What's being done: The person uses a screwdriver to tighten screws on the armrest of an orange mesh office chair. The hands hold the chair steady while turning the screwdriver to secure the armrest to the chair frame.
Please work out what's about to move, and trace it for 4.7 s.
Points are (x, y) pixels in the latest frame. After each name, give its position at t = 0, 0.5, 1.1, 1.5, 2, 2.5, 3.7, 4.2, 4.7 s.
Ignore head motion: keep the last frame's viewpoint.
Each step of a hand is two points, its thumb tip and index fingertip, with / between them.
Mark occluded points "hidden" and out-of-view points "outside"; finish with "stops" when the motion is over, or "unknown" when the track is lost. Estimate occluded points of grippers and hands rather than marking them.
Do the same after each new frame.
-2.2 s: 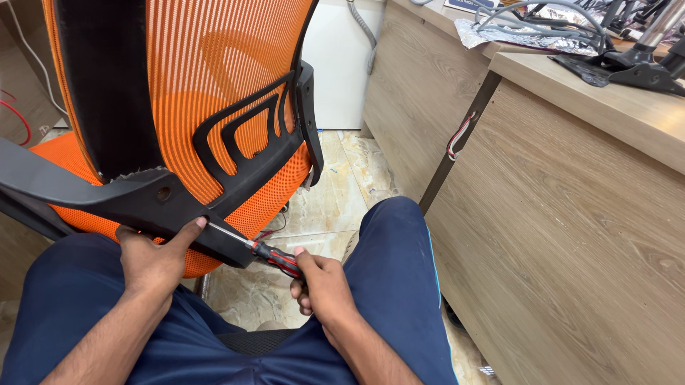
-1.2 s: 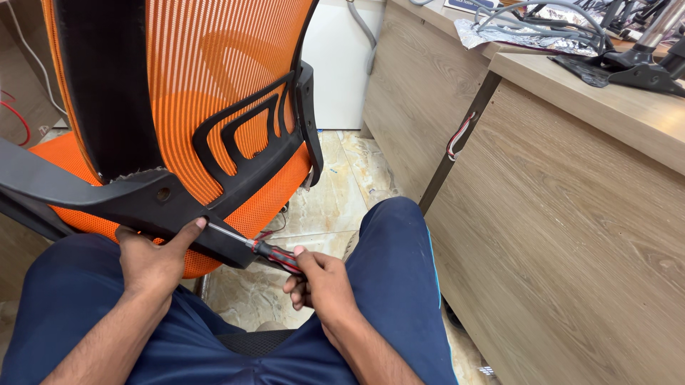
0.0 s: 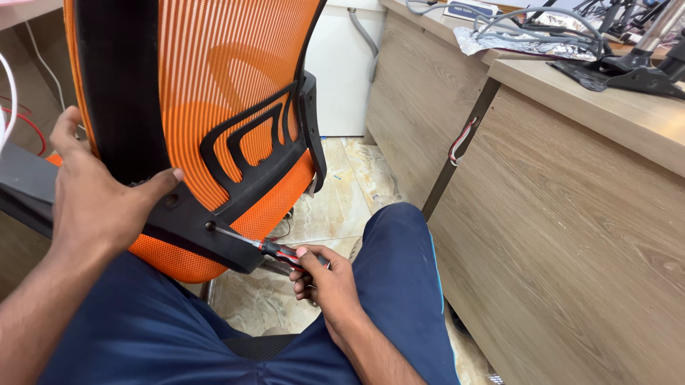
left hand: (178, 173)/(82, 105) (179, 199)/(96, 156) stops
right hand: (302, 250)/(292, 252) (298, 250)/(292, 265) (298, 252)/(293, 254) (298, 253)/(291, 266) (299, 250)/(291, 262) (298, 255)/(291, 260) (305, 254)/(295, 256) (306, 249)/(295, 262) (304, 254)/(294, 261)

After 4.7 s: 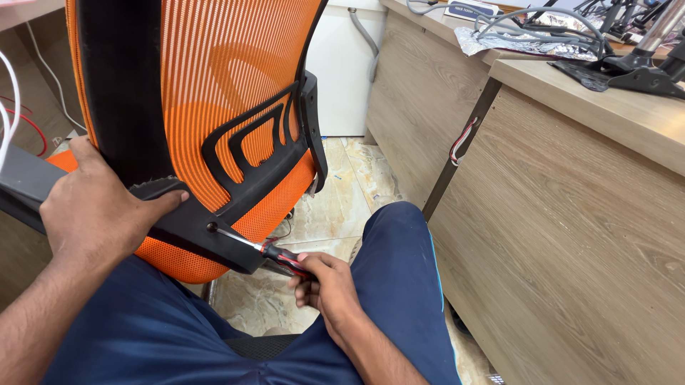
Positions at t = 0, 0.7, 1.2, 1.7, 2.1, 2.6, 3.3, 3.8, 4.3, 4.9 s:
red and black screwdriver: (271, 251) (266, 256) (269, 253) (269, 257) (266, 257) (275, 248) (293, 226) (289, 229) (287, 234) (285, 236)
orange mesh office chair: (201, 145) (200, 147) (200, 148) (201, 151) (199, 149) (202, 148) (217, 137) (211, 138) (209, 140) (207, 143)
left hand: (176, 200)/(94, 163) (175, 200)/(87, 158) (173, 202)/(83, 160) (172, 208)/(86, 164) (168, 207)/(87, 166) (180, 205)/(98, 164) (195, 203)/(142, 140) (191, 206)/(139, 136) (184, 209)/(131, 140) (181, 212)/(126, 143)
right hand: (304, 255)/(293, 263) (301, 257)/(291, 277) (297, 258)/(289, 263) (295, 264)/(288, 260) (298, 257)/(287, 271) (317, 233)/(302, 264) (322, 223)/(317, 234) (320, 225)/(313, 241) (321, 228)/(313, 250) (317, 231)/(309, 249)

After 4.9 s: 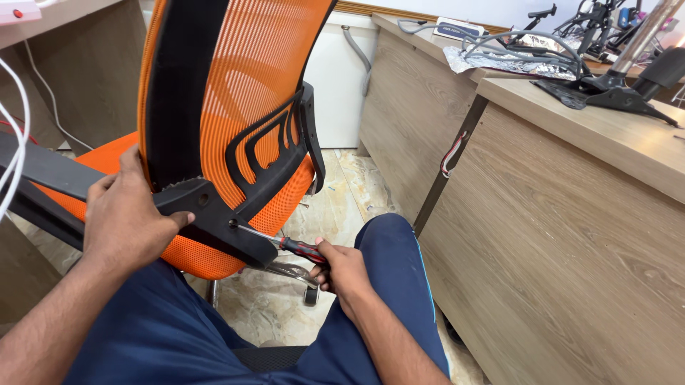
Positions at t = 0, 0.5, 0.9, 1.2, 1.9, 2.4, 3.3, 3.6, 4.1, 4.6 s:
left hand: (190, 219)/(140, 152) (191, 220)/(141, 154) (191, 221)/(143, 159) (189, 221)/(139, 153) (188, 218)/(139, 150) (197, 209)/(142, 145) (238, 251)/(237, 205) (225, 253)/(244, 227) (226, 244)/(239, 231) (218, 225)/(238, 206)
right hand: (319, 239)/(311, 257) (319, 241)/(315, 264) (321, 244)/(312, 263) (317, 250)/(316, 245) (324, 238)/(313, 263) (327, 238)/(315, 257) (329, 236)/(315, 256) (331, 237)/(321, 260) stops

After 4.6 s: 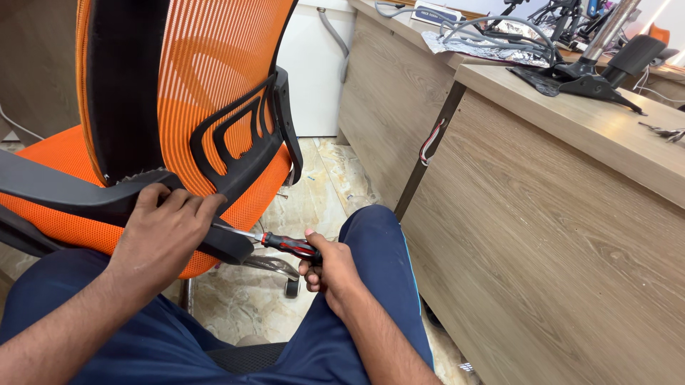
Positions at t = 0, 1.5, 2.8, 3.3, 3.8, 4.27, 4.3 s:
red and black screwdriver: (269, 240) (235, 241) (286, 224) (308, 237) (326, 236) (333, 235) (335, 234)
small metal screw: hidden (153, 200) (233, 255) (275, 256) hidden hidden hidden
left hand: (185, 220)/(206, 199) (158, 208)/(169, 167) (232, 253)/(231, 219) (226, 246)/(222, 220) (163, 218)/(189, 181) (171, 216)/(179, 198) (171, 215)/(178, 198)
right hand: (309, 231)/(299, 253) (273, 263)/(248, 262) (237, 254)/(243, 252) (279, 256)/(280, 253) (291, 252)/(293, 249) (300, 245)/(298, 244) (302, 243)/(300, 243)

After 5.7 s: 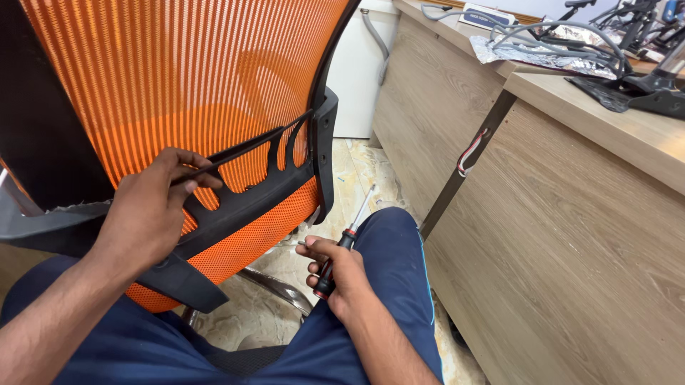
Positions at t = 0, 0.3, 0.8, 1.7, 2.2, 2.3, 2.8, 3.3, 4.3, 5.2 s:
red and black screwdriver: (347, 240) (351, 240) (337, 221) (328, 192) (324, 198) (324, 198) (325, 199) (313, 237) (306, 218) (308, 244)
orange mesh office chair: (187, 150) (190, 152) (191, 159) (189, 156) (187, 154) (188, 154) (186, 156) (187, 161) (198, 160) (230, 156)
small metal screw: (302, 244) (305, 230) hidden hidden hidden hidden hidden hidden hidden hidden
left hand: (190, 181)/(202, 172) (201, 191)/(211, 186) (191, 188)/(205, 179) (194, 189)/(209, 183) (189, 193)/(207, 181) (191, 197)/(207, 179) (200, 206)/(203, 180) (150, 224)/(125, 187) (144, 233)/(40, 188) (185, 213)/(116, 152)
right hand: (312, 244)/(307, 241) (315, 234)/(314, 233) (299, 221)/(296, 218) (286, 196)/(288, 203) (285, 198)/(295, 213) (286, 198)/(295, 213) (291, 203)/(297, 212) (292, 247)/(293, 243) (295, 242)/(298, 229) (310, 262)/(308, 250)

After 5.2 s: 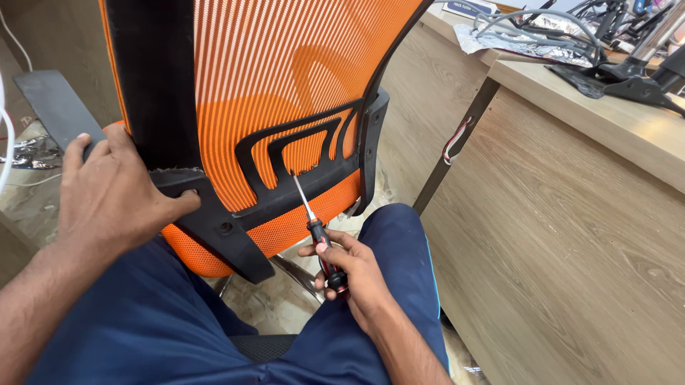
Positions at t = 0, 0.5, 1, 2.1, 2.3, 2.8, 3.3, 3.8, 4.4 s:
red and black screwdriver: (316, 229) (289, 239) (288, 239) (265, 233) (264, 233) (259, 230) (254, 233) (250, 235) (260, 230)
left hand: (191, 199)/(120, 135) (200, 197)/(139, 134) (217, 190)/(165, 137) (207, 195)/(173, 139) (207, 196)/(171, 138) (205, 195)/(172, 146) (209, 195)/(173, 143) (208, 190)/(170, 144) (210, 196)/(163, 153)
right hand: (320, 245)/(315, 235) (305, 254)/(290, 251) (303, 252)/(283, 247) (278, 252)/(269, 226) (277, 249)/(267, 224) (268, 245)/(252, 243) (258, 257)/(268, 224) (252, 258)/(262, 229) (276, 234)/(259, 243)

